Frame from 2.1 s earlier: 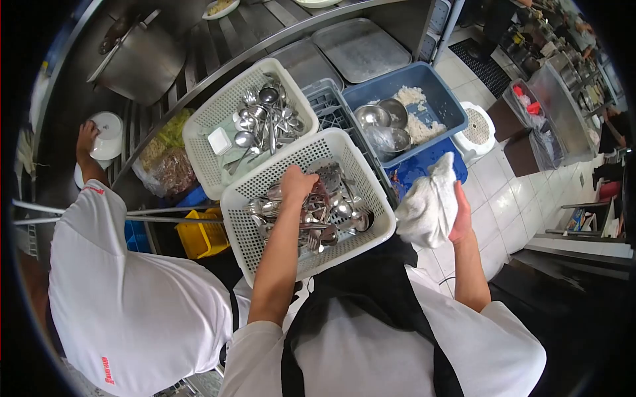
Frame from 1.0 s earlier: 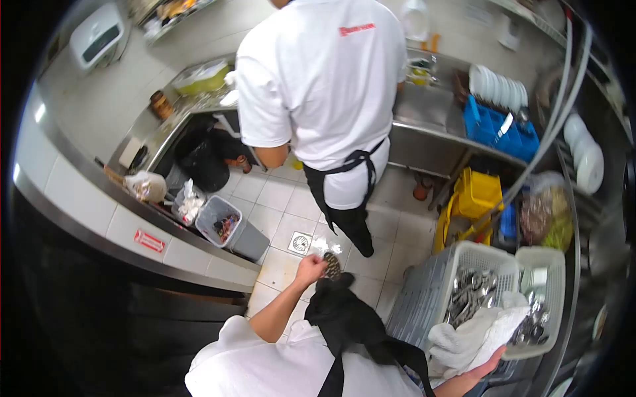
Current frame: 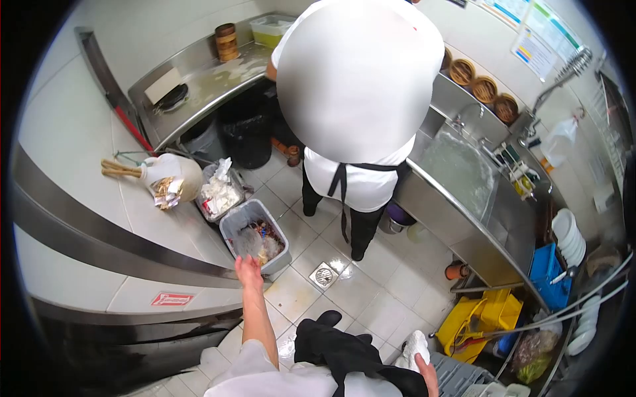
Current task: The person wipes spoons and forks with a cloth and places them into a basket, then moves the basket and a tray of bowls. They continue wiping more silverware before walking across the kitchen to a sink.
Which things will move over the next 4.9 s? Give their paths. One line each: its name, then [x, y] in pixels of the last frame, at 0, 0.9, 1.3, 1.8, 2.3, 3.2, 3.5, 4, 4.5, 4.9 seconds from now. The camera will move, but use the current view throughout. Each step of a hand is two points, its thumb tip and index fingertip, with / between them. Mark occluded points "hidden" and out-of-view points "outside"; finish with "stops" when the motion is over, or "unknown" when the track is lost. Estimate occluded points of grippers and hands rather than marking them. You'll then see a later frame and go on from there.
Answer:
white cloth: [413, 351] [254, 270] [243, 272] [241, 300] outside outside outside outside hidden hidden
round clear plastic lid: [246, 244] [230, 216] hidden hidden hidden hidden hidden hidden hidden hidden
left hand: [250, 256]/[245, 253] [244, 265]/[245, 263] [244, 271]/[243, 271] [252, 298]/[247, 296] outside unknown
right hand: [415, 356]/[411, 355] [233, 210]/[235, 210] [214, 94]/[215, 97] [279, 252]/[283, 247] outside outside unknown

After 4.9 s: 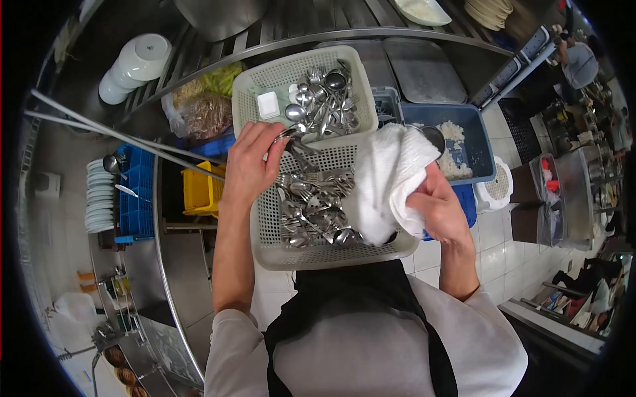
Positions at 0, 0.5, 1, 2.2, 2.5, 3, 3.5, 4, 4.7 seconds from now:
white cloth: [390, 181] [324, 226] [339, 250] [333, 167] [346, 168] [322, 156] [319, 190] [308, 211] [316, 199]
bunch of large steel spoons: [291, 137] [305, 182] [290, 197] [284, 193] [289, 196] [287, 201] [284, 198] [285, 212] [284, 199]
left hand: [283, 139]/[282, 128] [303, 175]/[300, 166] [285, 178]/[302, 182] [310, 204]/[313, 210] [309, 207]/[314, 216] [295, 216]/[303, 214] [301, 216]/[309, 219] [288, 221]/[299, 224] [287, 219]/[295, 220]
right hand: [409, 200]/[403, 147] [315, 218]/[316, 194] [331, 243]/[326, 226] [330, 168]/[330, 161] [350, 154]/[344, 152] [327, 143]/[329, 136] [317, 186]/[317, 177] [306, 193]/[307, 187] [306, 193]/[309, 181]

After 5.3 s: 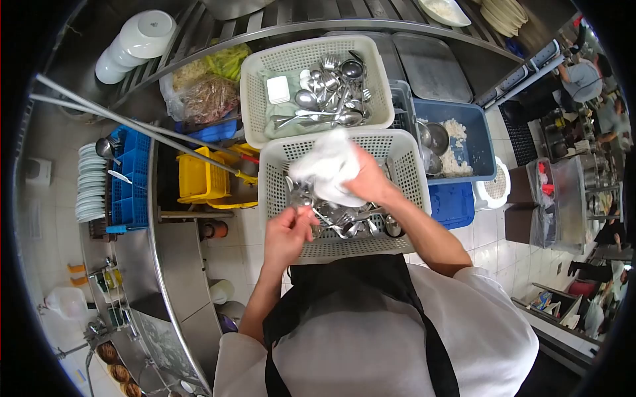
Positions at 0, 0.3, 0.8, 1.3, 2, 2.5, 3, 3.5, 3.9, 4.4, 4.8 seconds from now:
white cloth: [328, 167] [343, 182] [335, 173] [333, 164] [349, 152] [450, 178] [438, 187] [402, 175] [367, 182] [377, 178] [365, 134]
bunch of large steel spoons: [302, 200] [305, 193] [299, 194] [318, 186] hidden hidden hidden hidden hidden hidden hidden
steel spoon: hidden hidden hidden hidden hidden hidden hidden [353, 177] [348, 190] [383, 158] hidden
steel serving spoon: hidden hidden hidden hidden hidden hidden hidden [322, 173] [335, 206] [326, 212] [308, 213]
left hand: [312, 213]/[315, 216] [319, 205]/[325, 212] [303, 206]/[310, 201] [315, 207]/[325, 214] [300, 214]/[301, 207] [311, 192]/[313, 188] [363, 194]/[340, 180] [345, 171]/[346, 168] [354, 203]/[355, 198] [346, 214]/[346, 226] [325, 207]/[325, 205]
right hand: [331, 181]/[325, 160] [337, 168]/[331, 166] [330, 154]/[330, 147] [326, 179]/[327, 162] [345, 142]/[344, 136] [463, 169]/[457, 160] [444, 180]/[440, 170] [404, 176]/[396, 166] [362, 171]/[364, 161] [377, 169]/[367, 167] [368, 138]/[363, 131]

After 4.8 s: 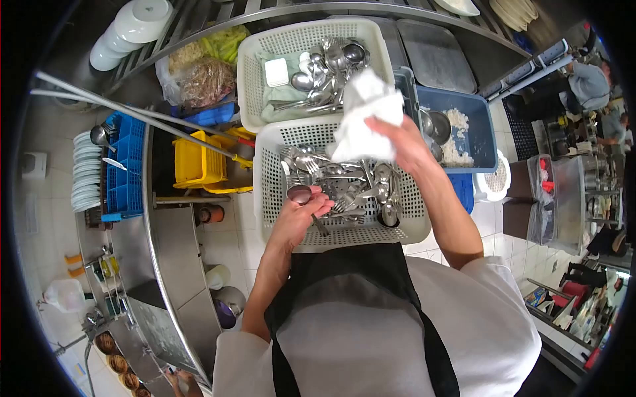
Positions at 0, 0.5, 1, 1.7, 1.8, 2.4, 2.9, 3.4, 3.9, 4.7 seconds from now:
white cloth: [366, 119] [401, 170] [380, 198] [357, 206] [353, 197] [495, 152] [493, 156] [454, 164] [370, 180] [364, 182]
steel serving spoon: [304, 200] [387, 169] [360, 211] [374, 173] [354, 164] hidden hidden hidden hidden hidden
few small steel spoons: hidden hidden hidden hidden hidden hidden hidden [372, 147] [353, 165] [319, 194]
left hand: [321, 195]/[322, 192] [363, 198]/[364, 205] [343, 225]/[338, 225] [350, 232]/[343, 236] [348, 231]/[341, 233] [345, 143]/[341, 149] [391, 153]/[380, 148] [385, 152]/[381, 152] [346, 182]/[345, 173] [338, 192]/[340, 188]
right hand: [369, 124]/[364, 117] [401, 172]/[400, 160] [381, 210]/[379, 189] [359, 209]/[354, 198] [350, 199]/[347, 183] [530, 132]/[518, 120] [528, 162]/[511, 140] [474, 161]/[463, 138] [380, 159]/[367, 152] [373, 157]/[362, 152]

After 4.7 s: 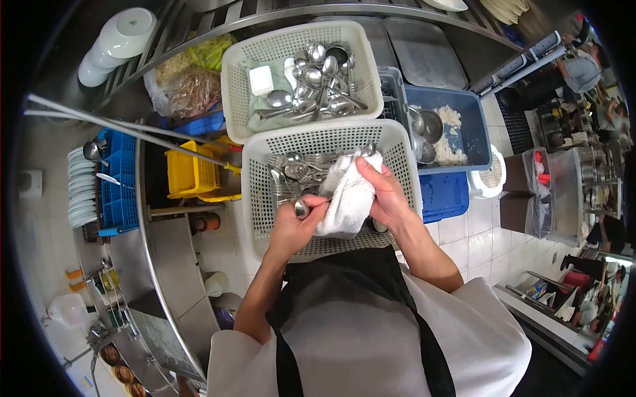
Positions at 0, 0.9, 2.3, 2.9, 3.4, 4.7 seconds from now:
white cloth: [348, 194] [351, 197] [437, 127] [354, 170] [352, 176] [454, 157]
few small steel spoons: [304, 206] [335, 185] hidden hidden hidden hidden
long steel spoon: hidden hidden hidden [344, 186] [361, 171] [336, 100]
left hand: [323, 205]/[325, 199] [330, 203]/[331, 194] [317, 162]/[309, 168] [345, 198]/[342, 192] [341, 204]/[342, 201] [335, 166]/[337, 169]
right hand: [356, 168]/[346, 163] [343, 178]/[341, 175] [475, 134]/[451, 111] [350, 162]/[351, 146] [366, 153]/[345, 155] [470, 146]/[460, 137]

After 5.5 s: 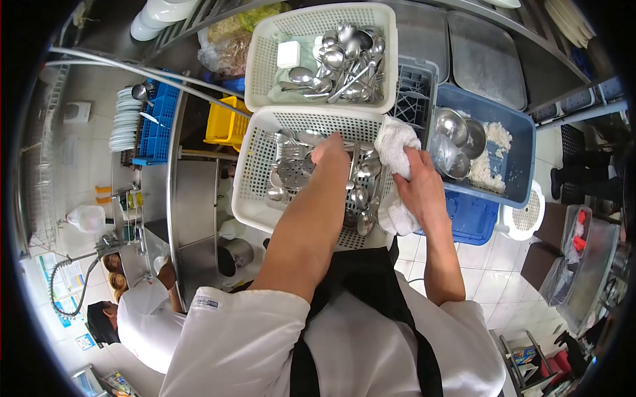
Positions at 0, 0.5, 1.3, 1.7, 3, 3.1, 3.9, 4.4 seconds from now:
white cloth: [397, 174] [397, 175] [322, 174] [279, 177] [301, 186] [312, 188] [320, 197] [348, 219]
bunch of spoons and forks: [316, 151] [307, 150] [255, 155] [225, 149] [259, 179] [256, 175] [261, 175] [291, 192]
left hand: [337, 138]/[333, 147] [318, 144]/[323, 141] [269, 153]/[291, 154] [245, 147]/[258, 138] [267, 194]/[272, 192] [267, 188]/[269, 187] [281, 192]/[282, 185] [305, 220]/[305, 205]
right hand: [401, 177]/[408, 149] [401, 176]/[411, 149] [310, 184]/[326, 157] [273, 208]/[285, 177] [304, 165]/[302, 160] [325, 166]/[315, 159] [307, 187]/[331, 161] [326, 226]/[335, 191]

